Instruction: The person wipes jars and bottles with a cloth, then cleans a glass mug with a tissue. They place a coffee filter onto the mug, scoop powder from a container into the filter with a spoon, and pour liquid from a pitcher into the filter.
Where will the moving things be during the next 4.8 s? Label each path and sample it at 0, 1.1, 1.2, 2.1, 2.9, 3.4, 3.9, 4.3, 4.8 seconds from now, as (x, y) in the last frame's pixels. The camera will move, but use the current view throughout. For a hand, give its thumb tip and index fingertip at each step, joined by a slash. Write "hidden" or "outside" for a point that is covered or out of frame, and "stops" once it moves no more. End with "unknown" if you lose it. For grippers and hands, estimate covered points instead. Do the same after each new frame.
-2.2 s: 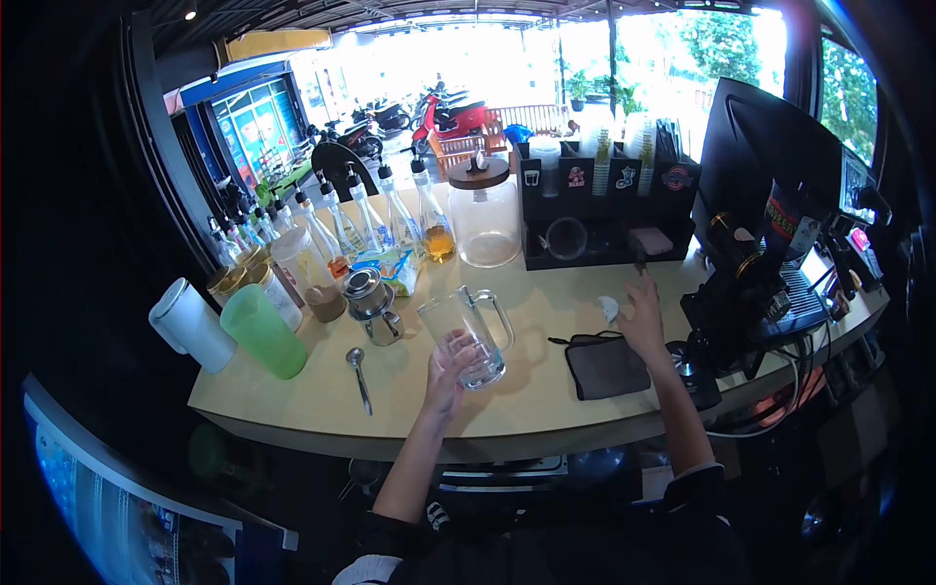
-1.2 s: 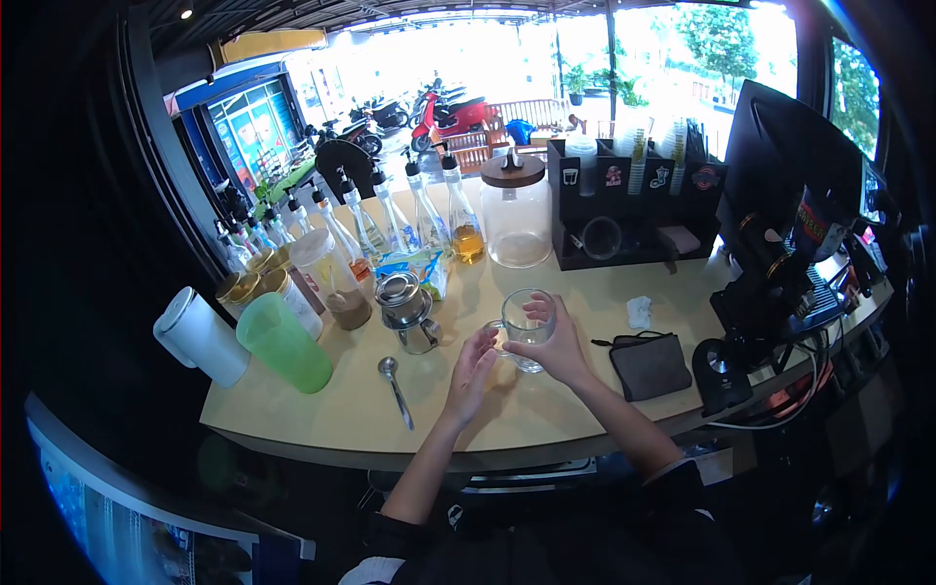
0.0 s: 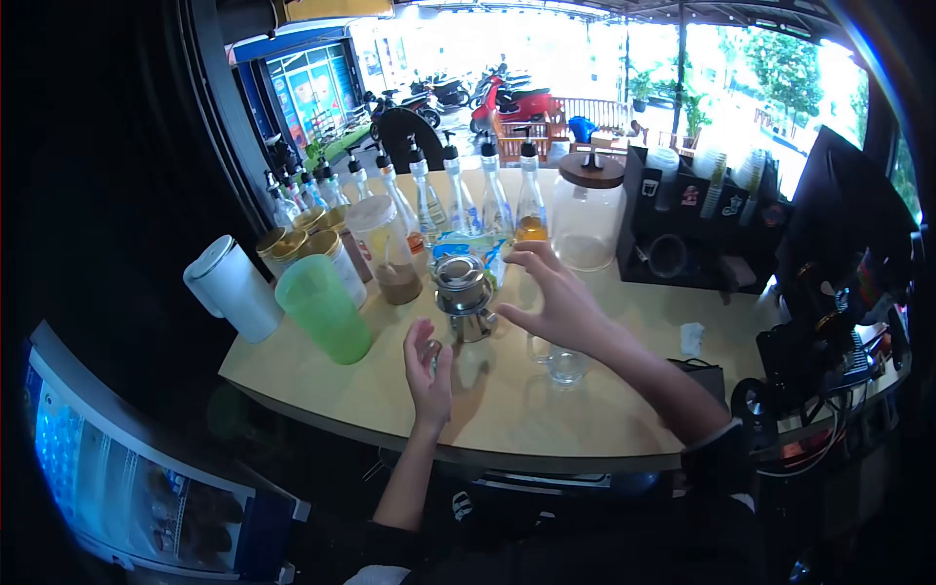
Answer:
metal drip coffee filter: (462, 285) (488, 279) (488, 278) (575, 311) stops
round metal filter lid: (459, 271) (488, 261) (489, 260) (580, 290) (597, 277) (629, 314) (611, 337) (606, 330) (621, 343)
small steel pitcher: (469, 322) (485, 319) (485, 319) (490, 310) stops
long metal spoon: (433, 355) (433, 355) (433, 355) (433, 355) (433, 355) (433, 355) (437, 369) (440, 379) (460, 368)
left hand: (450, 346)/(419, 317) (496, 334)/(476, 296) (496, 333)/(475, 293) (490, 333)/(469, 284) (481, 326)/(455, 279) (484, 313)/(470, 282) (488, 330)/(472, 297) (437, 356)/(418, 344) (464, 360)/(461, 366)
right hand: (512, 302)/(525, 250) (490, 284)/(499, 250) (489, 281)/(504, 256) (590, 322)/(577, 270) (595, 316)/(590, 255) (640, 289)/(623, 298) (597, 330)/(612, 316) (595, 344)/(614, 308) (648, 325)/(651, 306)

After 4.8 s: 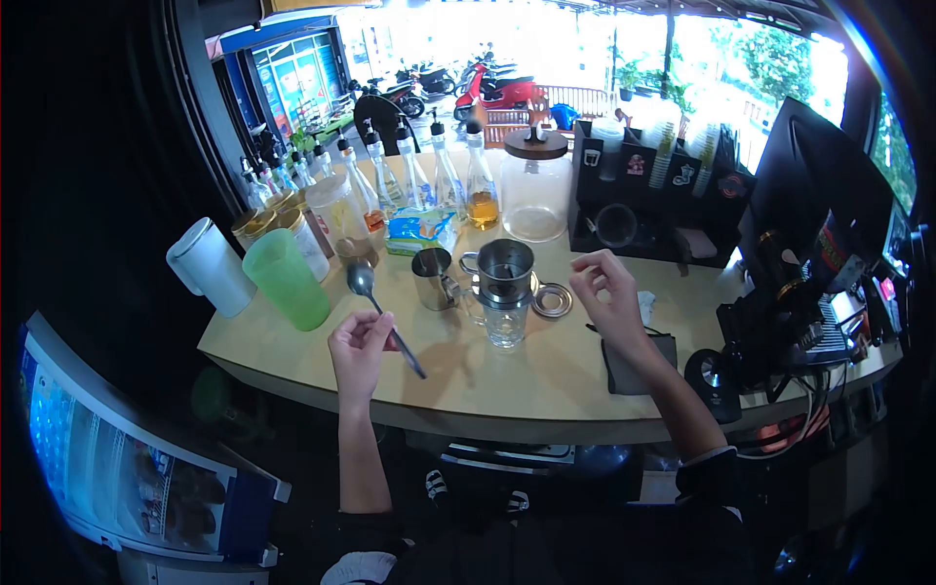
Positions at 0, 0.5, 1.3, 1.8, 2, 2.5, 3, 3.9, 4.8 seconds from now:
long metal spoon: (385, 317) (597, 299) (575, 337) (570, 335) (567, 335) stops
clear plastic powder container: (342, 224) (342, 224) (342, 224) (357, 228) (350, 270) (336, 322) (349, 317) (345, 317) (388, 317)
translucent plastic container lid: (326, 190) (326, 190) (326, 190) (345, 199) (330, 239) (305, 284) (285, 283) hidden (361, 280)
left hand: (388, 310)/(388, 318) (577, 320)/(569, 303) (360, 252)/(324, 237) (376, 240)/(335, 223) (366, 287)/(336, 260) (349, 343)/(320, 303) (354, 356)/(347, 308) (346, 354)/(332, 290) (407, 335)/(360, 274)
right hand: (570, 280)/(574, 262) (593, 331)/(591, 337) (566, 346)/(577, 318) (514, 310)/(526, 279) (362, 314)/(373, 277) (273, 311)/(321, 269) (311, 310)/(273, 270) (387, 279)/(398, 263) (369, 323)/(372, 316)

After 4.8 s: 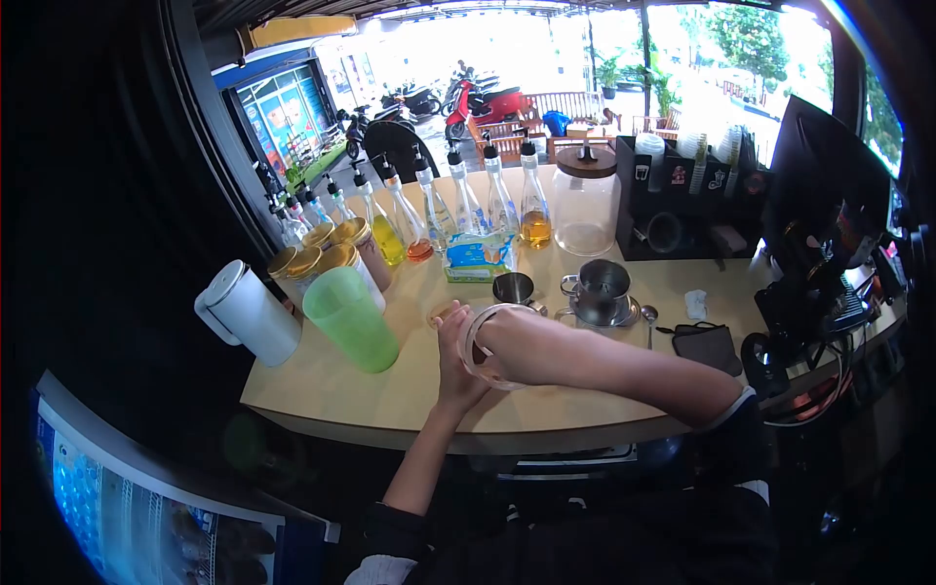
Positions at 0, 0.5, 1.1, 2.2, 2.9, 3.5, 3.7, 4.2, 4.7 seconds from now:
clear plastic powder container: (490, 348) (491, 354) (493, 356) (501, 330) (503, 326) (475, 319) stops
white plastic spoon: hidden hidden hidden (512, 342) (528, 308) (635, 260) (641, 267) (640, 271) (638, 281)
left hand: (515, 363)/(463, 309) (518, 364)/(459, 313) (520, 369)/(464, 321) (522, 350)/(468, 309) (534, 355)/(475, 313) (518, 342)/(460, 303) stops
right hand: (497, 358)/(495, 350) (514, 359)/(501, 344) (516, 373)/(512, 369) (551, 319)/(537, 321) (575, 296)/(561, 293) (673, 259)/(666, 255) (674, 268)/(668, 263) (675, 274)/(670, 267) (676, 285)/(671, 280)

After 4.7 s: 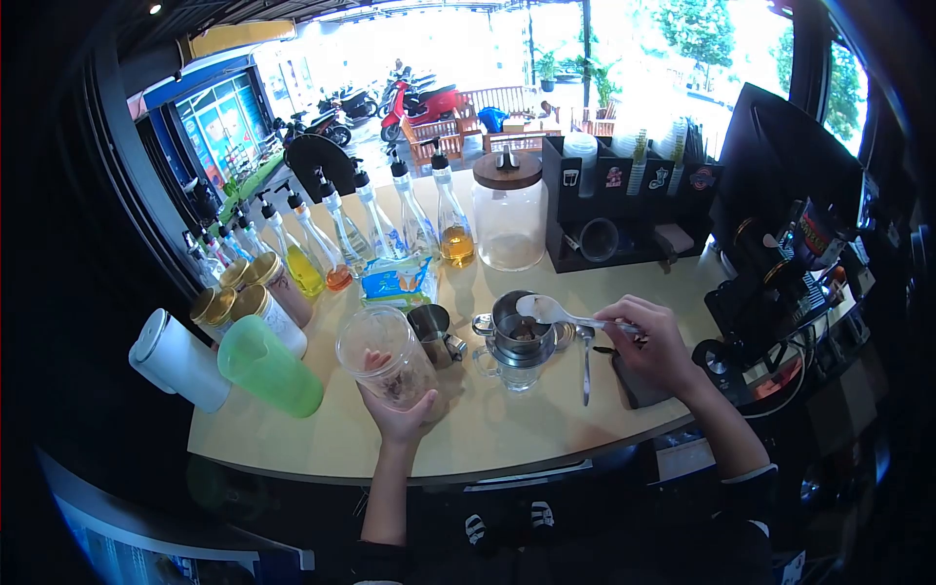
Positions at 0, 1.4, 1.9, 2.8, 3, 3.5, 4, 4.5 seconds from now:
small steel pitcher: (433, 333) (433, 333) (433, 333) (430, 339) (432, 367) (454, 401) (451, 402) (505, 416)
clear plastic powder container: (389, 361) (356, 352) stops
white plastic spoon: (563, 316) (367, 365) stops
left hand: (437, 388)/(368, 348) (384, 385)/(315, 371) (521, 358)/(465, 303) (450, 352)/(453, 349) (458, 383)/(460, 378) (481, 431)/(476, 420) (400, 431)/(402, 425) (440, 388)/(441, 379)
right hand: (607, 322)/(600, 318) (502, 274)/(515, 268) (631, 333)/(634, 325) (612, 380)/(614, 366) (612, 380)/(614, 366) (532, 425)/(530, 411) (479, 416)/(478, 421) (550, 413)/(552, 416)

